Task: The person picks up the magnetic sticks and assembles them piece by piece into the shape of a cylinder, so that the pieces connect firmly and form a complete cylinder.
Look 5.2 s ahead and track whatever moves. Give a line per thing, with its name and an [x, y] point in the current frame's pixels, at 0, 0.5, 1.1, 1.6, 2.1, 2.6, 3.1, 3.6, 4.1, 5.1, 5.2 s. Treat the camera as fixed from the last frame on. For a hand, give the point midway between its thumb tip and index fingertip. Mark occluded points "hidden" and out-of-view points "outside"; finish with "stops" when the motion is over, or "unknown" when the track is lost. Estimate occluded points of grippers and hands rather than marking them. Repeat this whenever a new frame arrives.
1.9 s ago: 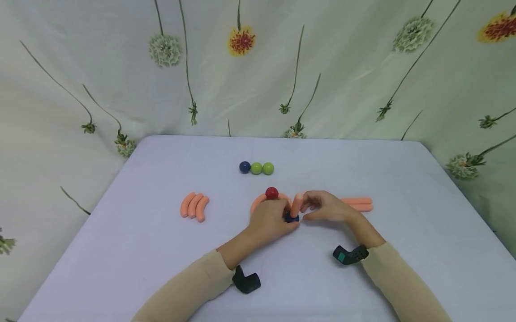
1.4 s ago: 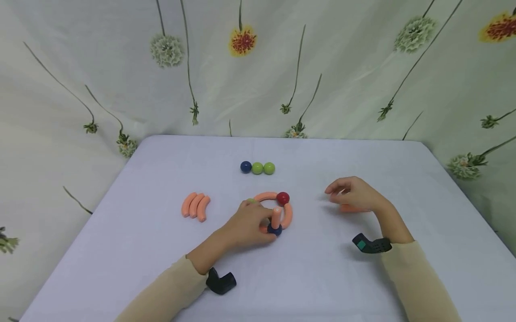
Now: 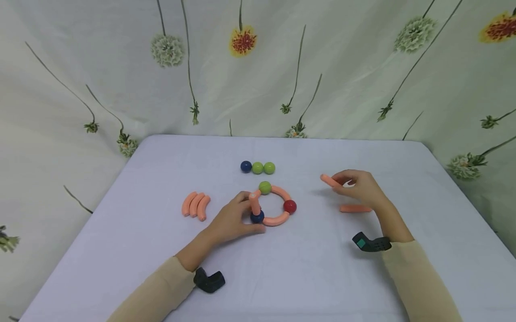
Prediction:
straight pink magnetic stick: [333, 182] [308, 188] [297, 196] [296, 198] [287, 205] [273, 216] [269, 210] stops
left hand: [253, 221] [258, 201] [258, 202] [256, 204] [242, 194] [256, 218] [264, 224] [260, 217] stops
right hand: [321, 184] [297, 189] [285, 199] [280, 211] [274, 220] [260, 229] [255, 227] [260, 224] [260, 223] [323, 203] [332, 205]

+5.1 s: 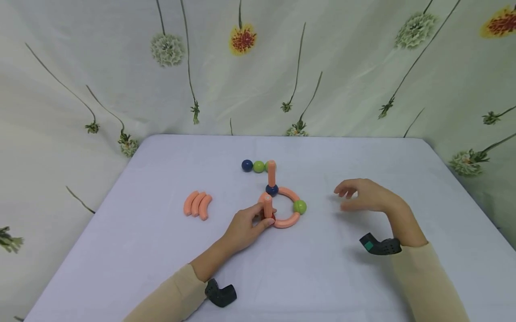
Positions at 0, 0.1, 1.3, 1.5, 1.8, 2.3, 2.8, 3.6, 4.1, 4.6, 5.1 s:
magnetic stick and ball ring structure: [282, 207] [282, 207] [282, 207] [281, 207] [281, 207] [280, 207] [277, 206] [269, 213] [270, 214] stops
straight pink magnetic stick: [268, 207] [268, 207] [268, 207] [268, 207] [267, 207] [265, 206] [255, 197] [250, 188] [251, 187] [257, 188] [257, 188]
straight pink magnetic stick: [350, 207] [352, 207] [305, 190] [305, 189] [302, 191] [301, 194] [295, 203] [267, 220] stops
left hand: [264, 216] [264, 216] [264, 217] [264, 218] [264, 218] [261, 218] [250, 206] [243, 198] [243, 198] [246, 200] [247, 200]
right hand: [325, 201] [333, 203] [294, 188] [293, 188] [290, 197] [287, 205] [280, 217] [264, 232] [288, 214] [282, 213] [283, 211]

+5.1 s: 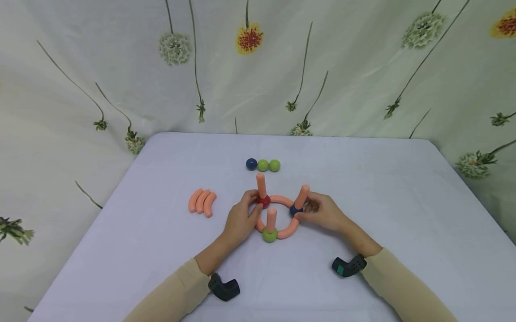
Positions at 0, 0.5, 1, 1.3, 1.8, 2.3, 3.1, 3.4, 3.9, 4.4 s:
green magnetic ball: [275, 165] [275, 165] [275, 165] [275, 165] [275, 165] [275, 165] [282, 166] [294, 166] [301, 175] [300, 178]
right hand: [287, 210] [287, 206] [284, 209] [282, 209] [290, 180] [266, 166] [271, 166] [283, 167] [289, 176] [284, 182]

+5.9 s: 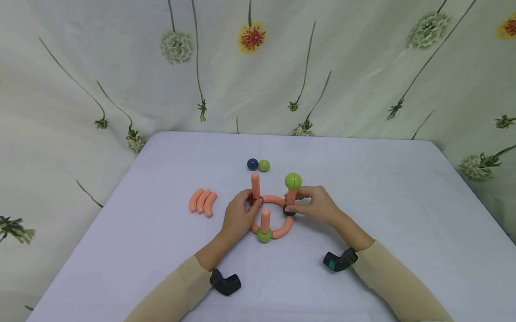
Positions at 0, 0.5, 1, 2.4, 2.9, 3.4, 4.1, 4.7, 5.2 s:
magnetic stick and ball ring structure: [271, 213] [271, 213] [272, 212] [294, 218] [293, 218] [281, 217] [270, 220] stops
straight pink magnetic stick: [256, 186] [255, 186] [256, 186] [279, 220] [279, 222] [277, 229] stops
straight pink magnetic stick: [265, 222] [266, 222] [266, 221] [320, 211] [319, 210] [303, 200] [286, 193] stops
green magnetic ball: [293, 182] [295, 182] [294, 181] [292, 173] [291, 174] [265, 178] [248, 191] [244, 188] [244, 189]
left hand: [251, 197] [250, 198] [251, 198] [266, 205] [282, 199] [261, 204] [245, 214] stops
right hand: [276, 204] [278, 205] [278, 209] [283, 198] [291, 195] [289, 195] [282, 177] [253, 166] [259, 168]

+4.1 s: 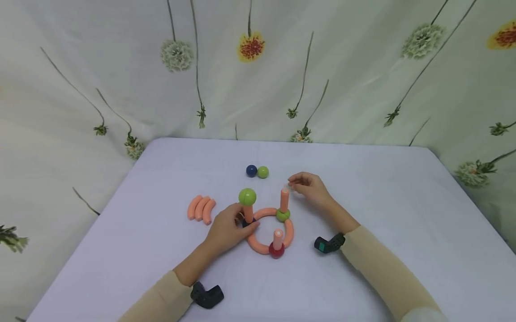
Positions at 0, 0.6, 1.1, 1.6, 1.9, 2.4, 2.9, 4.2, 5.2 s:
green magnetic ball: [263, 172] [263, 172] [272, 175] [287, 175] [287, 182] stops
left hand: [244, 220] [243, 221] [243, 220] [243, 220] [243, 220] [246, 218] [246, 218] [245, 221] [202, 209]
right hand: [281, 182] [252, 172] [259, 174] [275, 172] [272, 182] [273, 187] [269, 214] stops

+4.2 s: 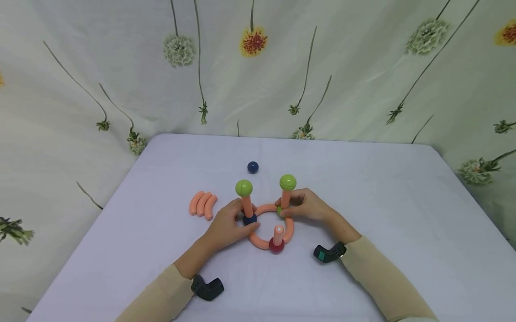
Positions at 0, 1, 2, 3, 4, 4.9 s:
curved pink magnetic stick: [209, 207] [213, 203] [244, 176] [265, 172] stops
left hand: [246, 217] [203, 205] [240, 176] [262, 175] [258, 167] [238, 215]

